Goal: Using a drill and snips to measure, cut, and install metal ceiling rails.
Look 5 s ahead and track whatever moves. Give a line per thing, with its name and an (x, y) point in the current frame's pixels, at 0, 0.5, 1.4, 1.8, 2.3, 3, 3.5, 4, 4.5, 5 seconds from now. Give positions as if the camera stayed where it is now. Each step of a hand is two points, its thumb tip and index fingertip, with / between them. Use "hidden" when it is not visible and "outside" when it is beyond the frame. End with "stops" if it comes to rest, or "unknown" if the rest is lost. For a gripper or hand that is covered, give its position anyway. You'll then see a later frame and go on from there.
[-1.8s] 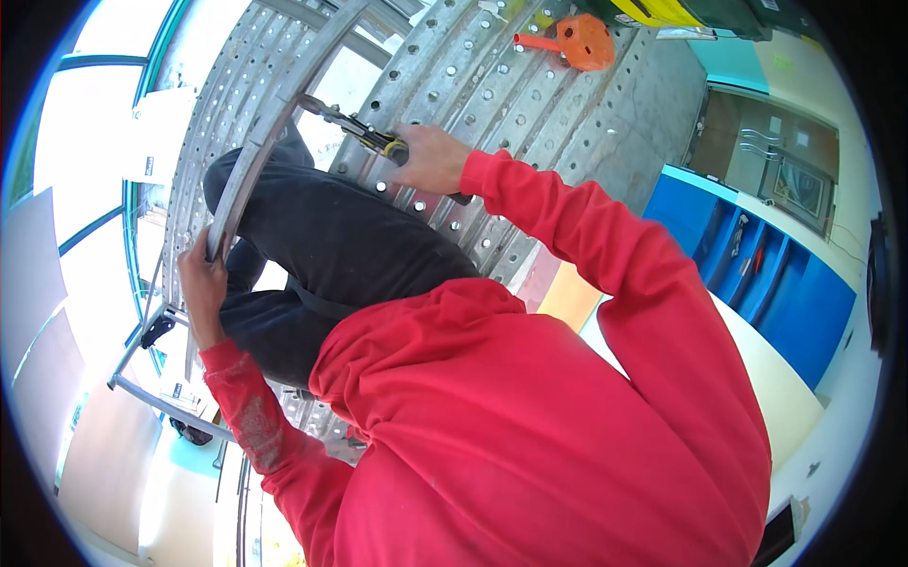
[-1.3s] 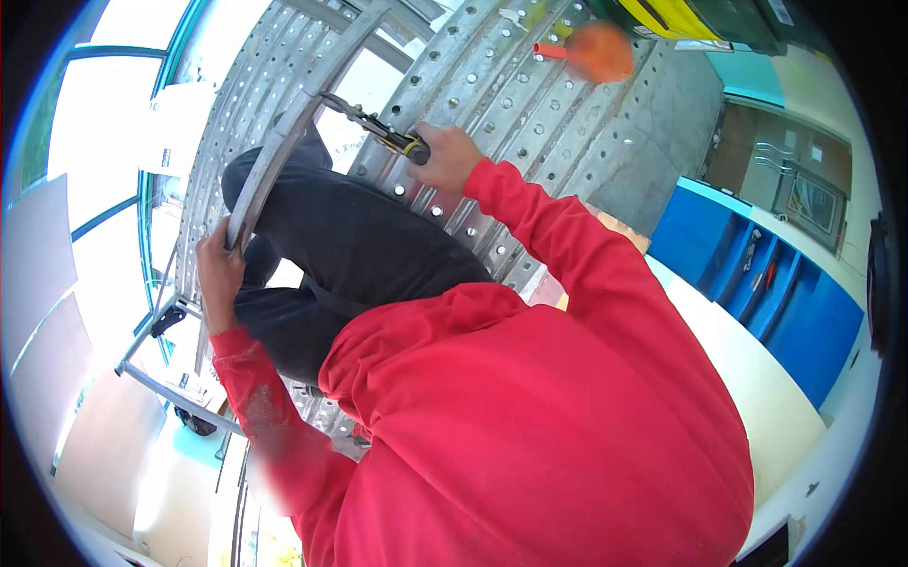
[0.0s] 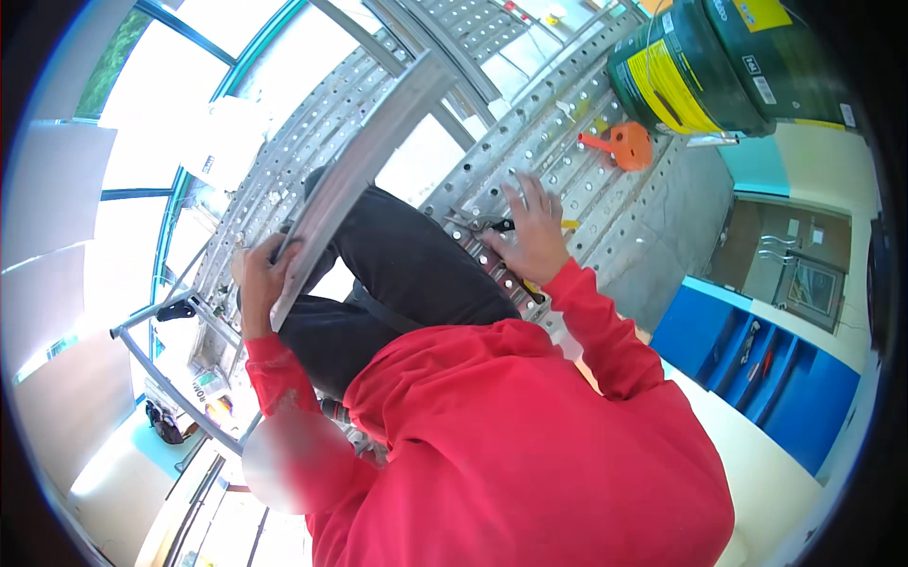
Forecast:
long galvanized metal rail: (348, 177) (329, 240) (342, 273) (345, 278) (343, 283) (328, 298) (313, 316) (294, 247) (270, 248) (269, 257)
short metal rail offcut: hidden hidden hidden hidden hidden hidden (437, 262) (494, 170) (457, 110) (469, 137)
left hand: (298, 242)/(291, 239) (306, 262)/(290, 241) (391, 235)/(387, 209) (395, 246)/(384, 220) (393, 254)/(383, 225) (369, 282)/(355, 240) (249, 350)/(268, 324) (233, 232)/(232, 229) (220, 274)/(189, 259) (305, 217)/(249, 212)
right hand: (488, 232)/(506, 184) (403, 166)/(403, 139) (406, 191)/(415, 169) (409, 196)/(420, 178) (404, 205)/(414, 180) (382, 235)/(381, 205) (447, 251)/(431, 249) (499, 201)/(497, 196) (516, 281)/(544, 212) (528, 285)/(546, 247)

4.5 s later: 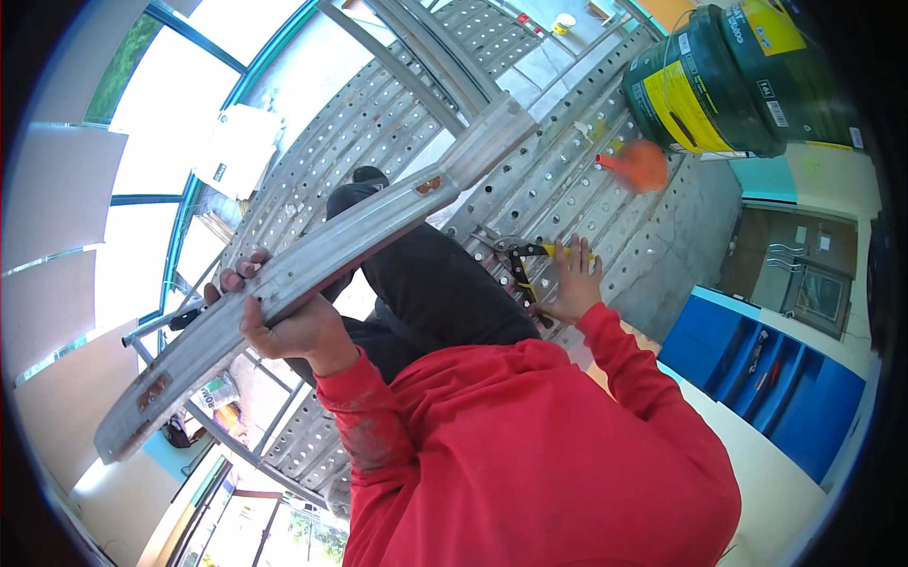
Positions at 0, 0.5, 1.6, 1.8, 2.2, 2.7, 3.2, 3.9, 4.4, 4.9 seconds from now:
long galvanized metal rail: (301, 272) (299, 280) (331, 276) (330, 280) (354, 285) (349, 289) (341, 268) (338, 268) (331, 262) (328, 263)
yellow and black tin snips: (519, 259) (541, 267) (524, 280) (527, 277) (537, 289) (536, 287) stops
short metal rail offcut: (490, 139) (503, 164) (515, 192) (519, 192) (541, 210) (534, 207) (534, 209) stops
left hand: (251, 298)/(215, 279) (338, 243)/(278, 234) (399, 230)/(337, 211) (398, 234)/(338, 217) (423, 245)/(365, 220) (421, 246)/(365, 222) (411, 234)/(358, 212) (408, 235)/(358, 211) (396, 234)/(348, 211) (389, 234)/(344, 212)
right hand: (533, 300)/(563, 233) (545, 304)/(563, 267) (535, 320)/(540, 308) (534, 316)/(541, 305) (539, 328)/(547, 312) (537, 324)/(547, 310) (536, 321)/(547, 309) (535, 319)/(540, 308) stops

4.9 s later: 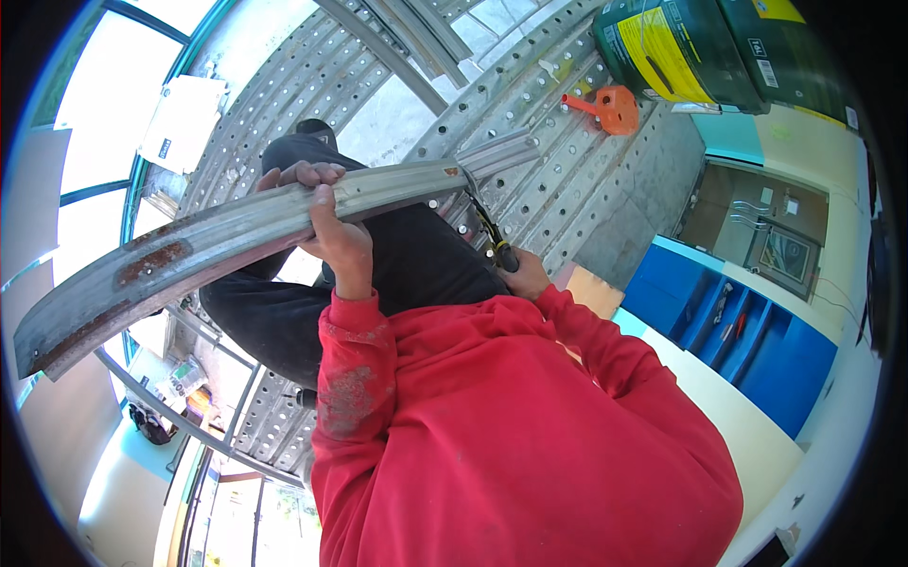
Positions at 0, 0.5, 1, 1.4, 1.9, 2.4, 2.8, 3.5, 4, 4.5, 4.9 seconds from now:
long galvanized metal rail: (260, 227) (252, 225) (257, 227) (251, 213) (232, 223) (195, 263) (193, 280) (200, 269) (207, 274) (201, 286) (206, 290)
yellow and black tin snips: (492, 231) (490, 229) (493, 230) (494, 228) (496, 222) (479, 225) (473, 235) (473, 235) (473, 235) (453, 242) (433, 262)
left hand: (327, 184)/(275, 165) (317, 185)/(267, 164) (323, 186)/(272, 164) (308, 181)/(264, 157) (208, 208)/(192, 190) (140, 289)/(157, 267) (160, 265)/(152, 282) (172, 255)/(153, 276) (173, 272)/(156, 288) (177, 285)/(160, 306) (181, 290)/(162, 308)
right hand: (496, 267)/(500, 257) (495, 264)/(496, 254) (494, 263)/(498, 253) (494, 263)/(497, 253) (503, 253)/(523, 224) (498, 252)/(525, 206) (501, 250)/(530, 195) (391, 255)/(377, 218) (517, 267)/(529, 199) (512, 260)/(513, 208) (513, 253)/(506, 214)

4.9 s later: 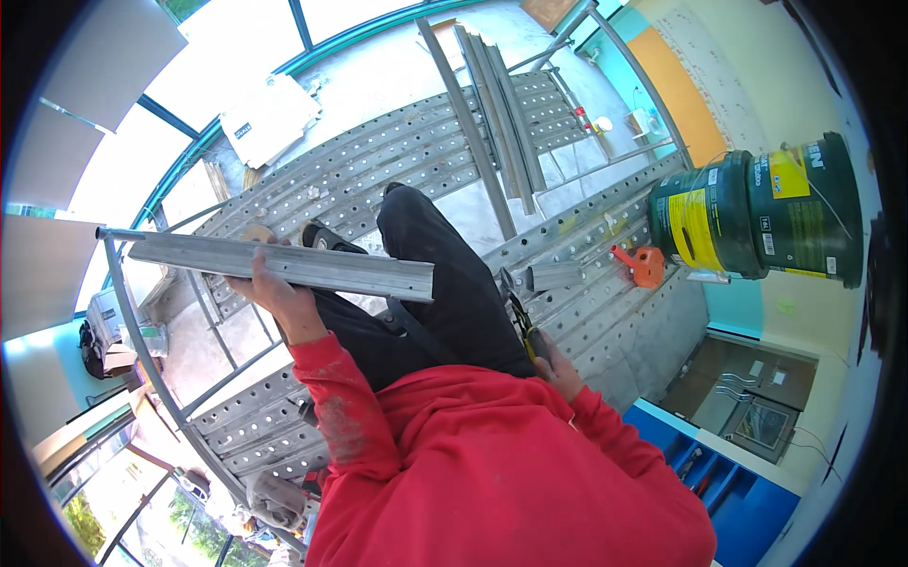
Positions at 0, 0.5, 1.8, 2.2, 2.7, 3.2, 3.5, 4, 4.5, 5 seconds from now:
long galvanized metal rail: (281, 265) (277, 267) (253, 230) (276, 214) (299, 236) (246, 264) (242, 263) (237, 260) (240, 258) (239, 247)
yellow and black tin snips: (522, 322) (527, 309) (464, 310) (452, 326) (429, 345) (457, 332) (444, 354) (436, 368) (435, 357) (432, 356)
left hand: (263, 248)/(227, 252) (263, 249)/(220, 254) (283, 232)/(216, 218) (298, 230)/(269, 191) (291, 219)/(299, 176) (208, 235)/(198, 207) (197, 237)/(189, 207) (191, 232)/(183, 197) (203, 229)/(179, 204) (193, 223)/(174, 190)
right hand: (539, 358)/(543, 325) (534, 356)/(542, 331) (550, 326)/(539, 267) (539, 323)/(518, 275) (523, 336)/(486, 293) (531, 365)/(500, 314) (511, 379)/(482, 324) (506, 384)/(474, 329) (498, 374)/(474, 327) (487, 362)/(470, 324)

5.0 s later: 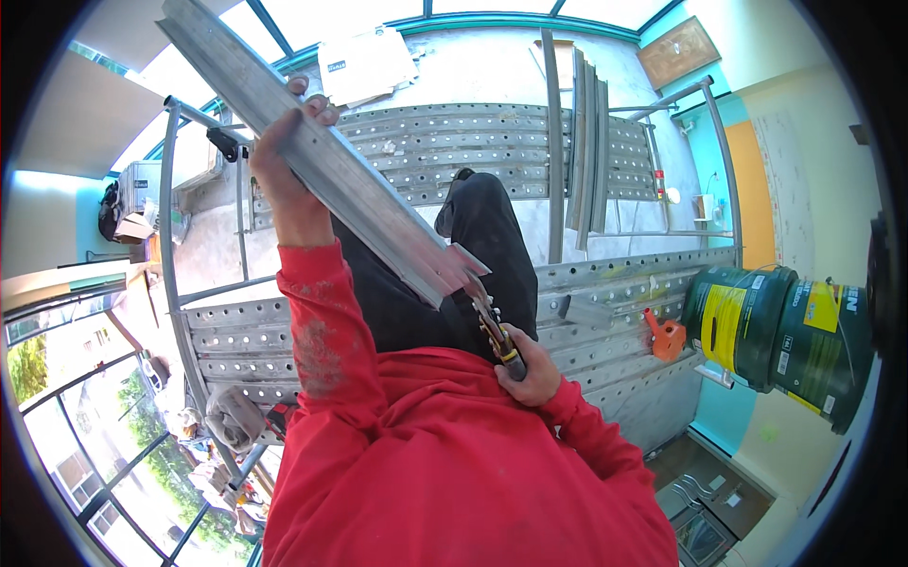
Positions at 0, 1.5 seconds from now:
left hand: (290, 115)/(281, 78) (298, 123)/(301, 94)

